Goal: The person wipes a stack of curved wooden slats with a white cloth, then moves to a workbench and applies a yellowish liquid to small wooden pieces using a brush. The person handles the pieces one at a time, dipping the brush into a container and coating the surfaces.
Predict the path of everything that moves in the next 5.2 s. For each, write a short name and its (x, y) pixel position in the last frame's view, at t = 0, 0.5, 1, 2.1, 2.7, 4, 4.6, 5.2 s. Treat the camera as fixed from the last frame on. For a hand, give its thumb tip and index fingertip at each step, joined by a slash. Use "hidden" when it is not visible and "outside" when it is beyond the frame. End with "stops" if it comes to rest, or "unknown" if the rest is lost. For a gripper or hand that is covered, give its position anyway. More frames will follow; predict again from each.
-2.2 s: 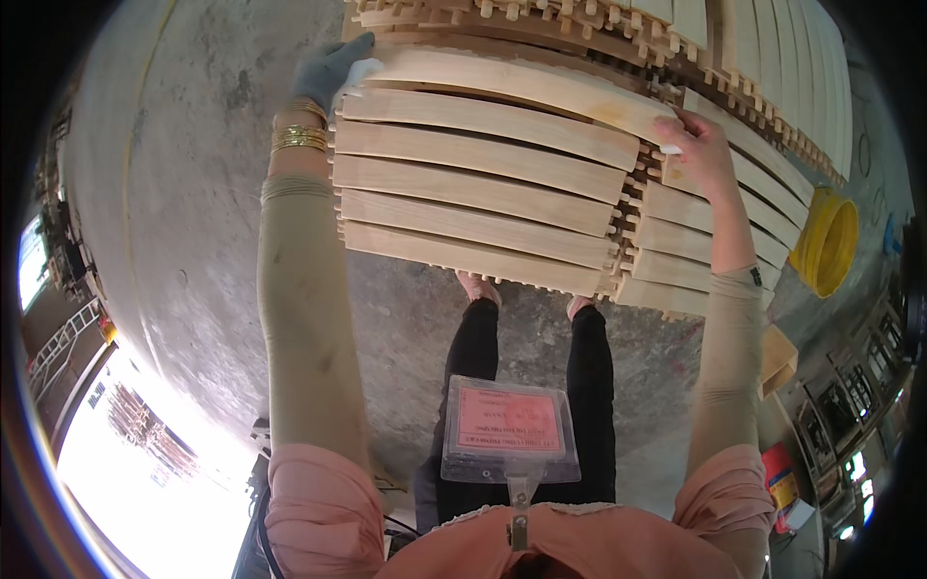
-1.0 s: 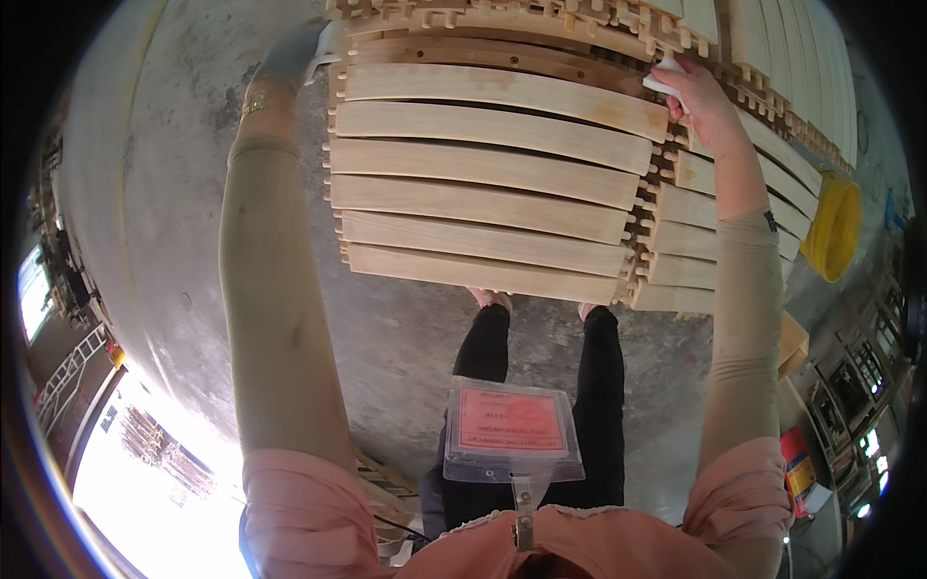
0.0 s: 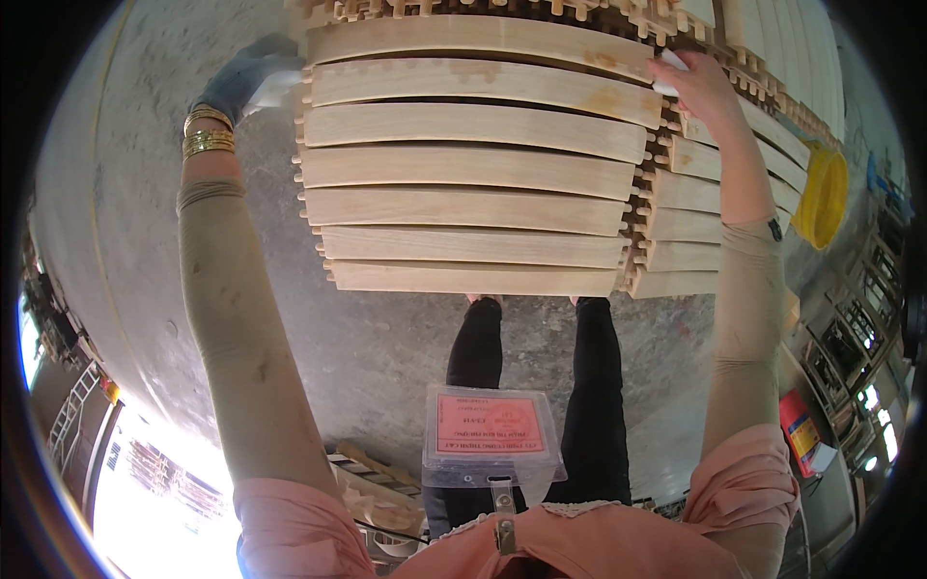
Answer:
folded white cloth: (669, 72) (696, 71) (649, 51) (592, 16) (638, 30) (647, 41) (655, 79) (661, 118)
crumpled white cloth: (275, 87) (242, 107) (281, 271) (293, 366) (298, 375) (309, 384) (308, 382) (315, 396)
left hand: (299, 58)/(297, 55) (254, 74)/(256, 51) (274, 247)/(266, 233) (280, 345)/(277, 340) (285, 355)/(280, 351) (297, 367)/(293, 363) (295, 365)/(292, 361) (304, 379)/(299, 375)
right hand: (645, 63)/(659, 65) (685, 62)/(690, 53) (665, 27)/(680, 29) (615, 3)/(619, 8) (638, 13)/(645, 14) (637, 32)/(663, 47) outside/(653, 2) (674, 122)/(676, 120)

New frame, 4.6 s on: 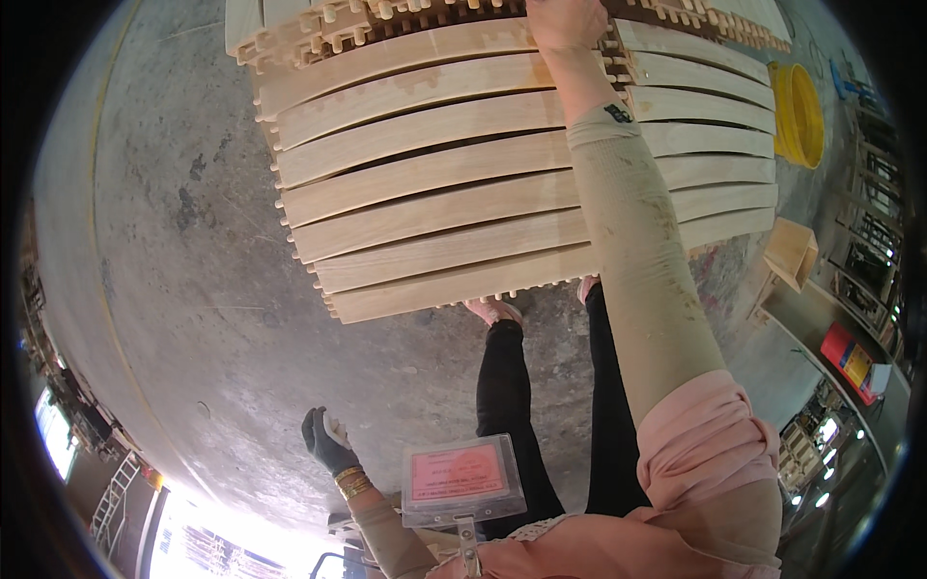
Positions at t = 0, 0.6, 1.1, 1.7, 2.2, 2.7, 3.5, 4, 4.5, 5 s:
folded white cloth: (588, 38) (606, 72) (669, 50) outside outside outside outside outside (331, 12) (333, 15)
crumpled white cloth: (336, 428) (344, 441) (385, 442) (407, 461) (412, 462) (413, 465) (426, 466) (419, 468) stops
left hand: (320, 412)/(316, 410) (330, 425)/(325, 423) (367, 426)/(363, 424) (388, 450)/(386, 448) (393, 452)/(389, 450) (394, 457)/(392, 453) (408, 460)/(407, 456) (401, 461)/(402, 456) stops
right hand: outside (618, 70)/(623, 71) (692, 55)/(676, 46) outside outside outside outside outside outside (316, 6)/outside

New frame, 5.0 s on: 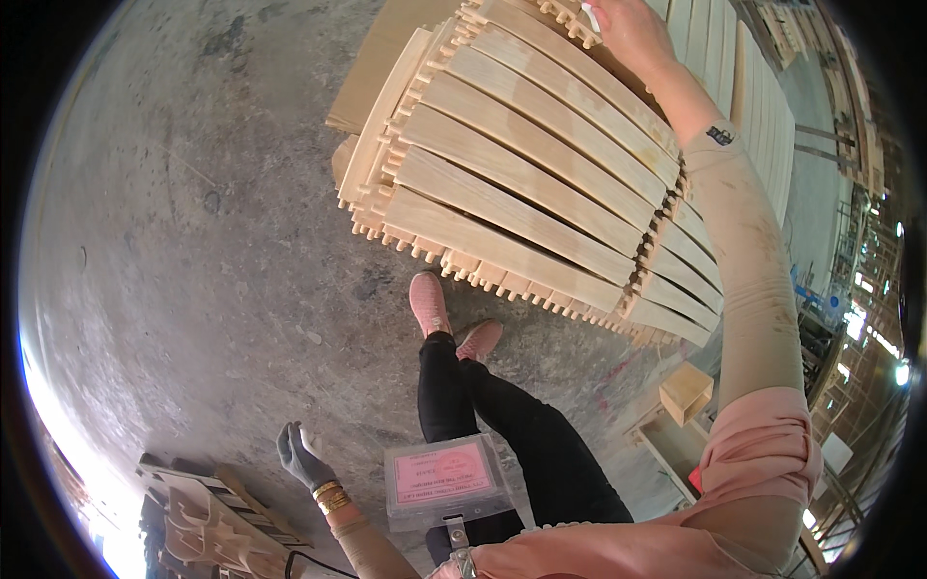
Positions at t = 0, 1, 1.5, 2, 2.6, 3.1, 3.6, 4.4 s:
folded white cloth: (591, 17) (564, 320) (530, 430) (458, 497) (464, 483) (475, 474) (553, 422) (612, 305)
crumpled white cloth: (309, 440) (354, 460) (418, 495) (451, 502) (464, 506) (469, 504) (458, 503) (462, 467)
left hand: (291, 426)/(290, 421) (330, 448)/(329, 444) (398, 485)/(400, 478) (439, 491)/(441, 487) (454, 495)/(456, 492) (458, 494)/(460, 490) (451, 493)/(450, 488) (463, 450)/(461, 447)
right hand: (595, 5)/(610, 9) (561, 307)/(556, 307) (534, 428)/(524, 419) (452, 492)/(462, 491) (464, 482)/(465, 479) (475, 470)/(474, 472) (555, 423)/(554, 416) (625, 304)/(621, 305)

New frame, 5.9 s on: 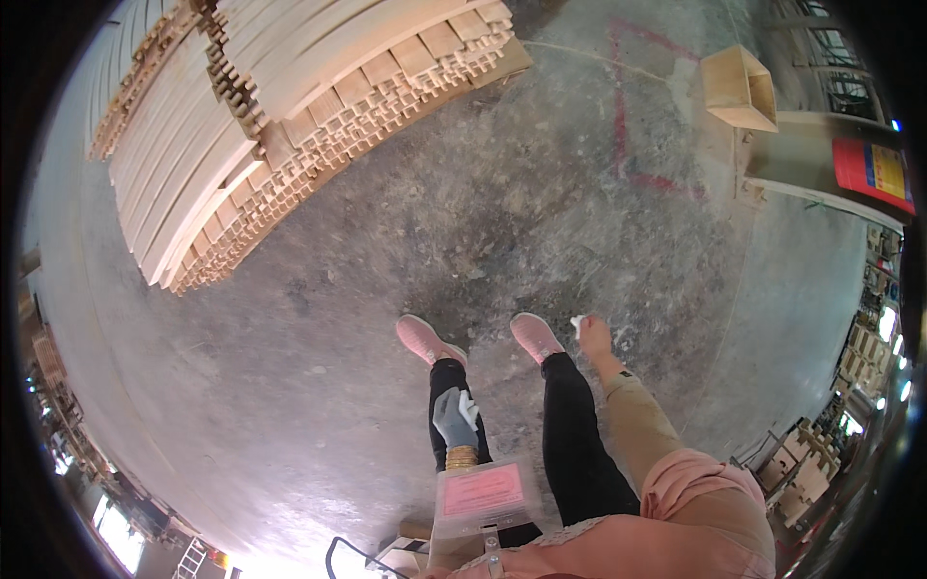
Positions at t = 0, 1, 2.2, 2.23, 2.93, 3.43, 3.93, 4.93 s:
folded white cloth: (578, 326) (539, 358) (234, 75) (221, 85) (142, 100) (159, 215) (127, 251) (106, 285)
crumpled white cloth: (468, 410) (335, 498) (202, 458) (200, 459) (165, 454) (162, 452) (113, 386) (81, 358)
left hand: (455, 390)/(455, 385) (319, 484)/(320, 483) (192, 445)/(194, 444) (191, 446)/(193, 445) (159, 442)/(162, 442) (156, 440)/(159, 442) (112, 376)/(114, 379) (83, 342)/(86, 345)
right hand: (581, 314)/(582, 320) (529, 349)/(543, 343) (226, 67)/(238, 63) (214, 77)/(226, 72) (134, 98)/(146, 88) (155, 212)/(164, 209) (124, 246)/(131, 246) (104, 275)/(110, 278)

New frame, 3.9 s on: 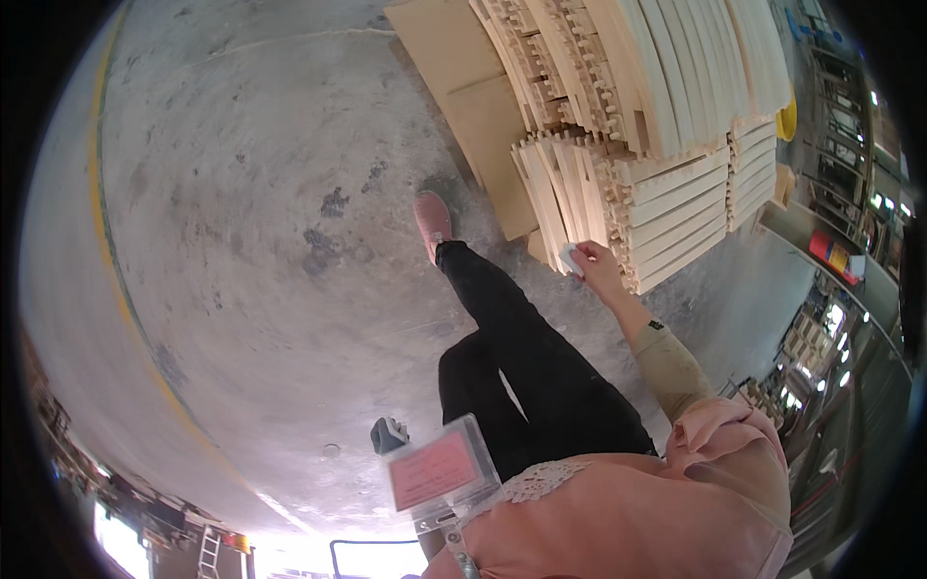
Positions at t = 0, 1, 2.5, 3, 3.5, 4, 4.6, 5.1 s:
folded white cloth: (571, 259) (450, 292) (559, 84) (348, 110) (318, 77) (303, 63) (287, 77) (270, 57)
crumpled white cloth: (397, 430) (233, 414) hidden hidden hidden hidden hidden hidden
left hand: (384, 418)/(385, 419) (230, 383)/(233, 384) (141, 200)/(144, 210) (124, 118)/(127, 128) (117, 132)/(125, 141) (119, 128)/(130, 135) (122, 122)/(131, 127) (119, 104)/(123, 110)
right hand: (571, 253)/(570, 253) (452, 278)/(455, 280) (577, 76)/(570, 84) (359, 96)/(365, 102) (318, 71)/(328, 75) (306, 56)/(316, 64) (287, 68)/(296, 78) (270, 51)/(279, 58)

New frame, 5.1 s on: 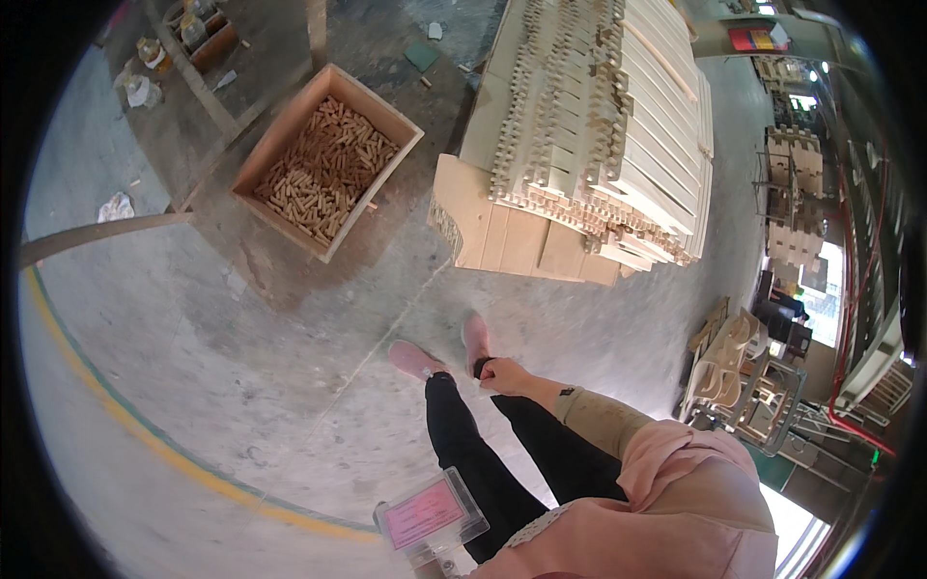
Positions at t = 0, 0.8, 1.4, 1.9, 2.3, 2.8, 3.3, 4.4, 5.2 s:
folded white cloth: (482, 386) (640, 124) (623, 115) (631, 132) (633, 126) (639, 116) (636, 24) (634, 13) hidden
crumpled white cloth: hidden (398, 463) (331, 414) (301, 409) (298, 408) hidden hidden hidden hidden
left hand: (388, 505)/(390, 501) (375, 451)/(375, 453) (315, 397)/(313, 399) (283, 385)/(282, 391) (279, 377)/(278, 382) (279, 375)/(281, 382) (273, 352)/(277, 359) (253, 324)/(255, 332) (242, 313)/(244, 321)
right hand: (479, 385)/(483, 380) (647, 117)/(648, 121) (626, 111)/(631, 115) (635, 124)/(646, 130) (632, 123)/(640, 122) (643, 110)/(647, 116) (639, 18)/(644, 26) (635, 6)/(634, 9) (620, 14)/(621, 12)

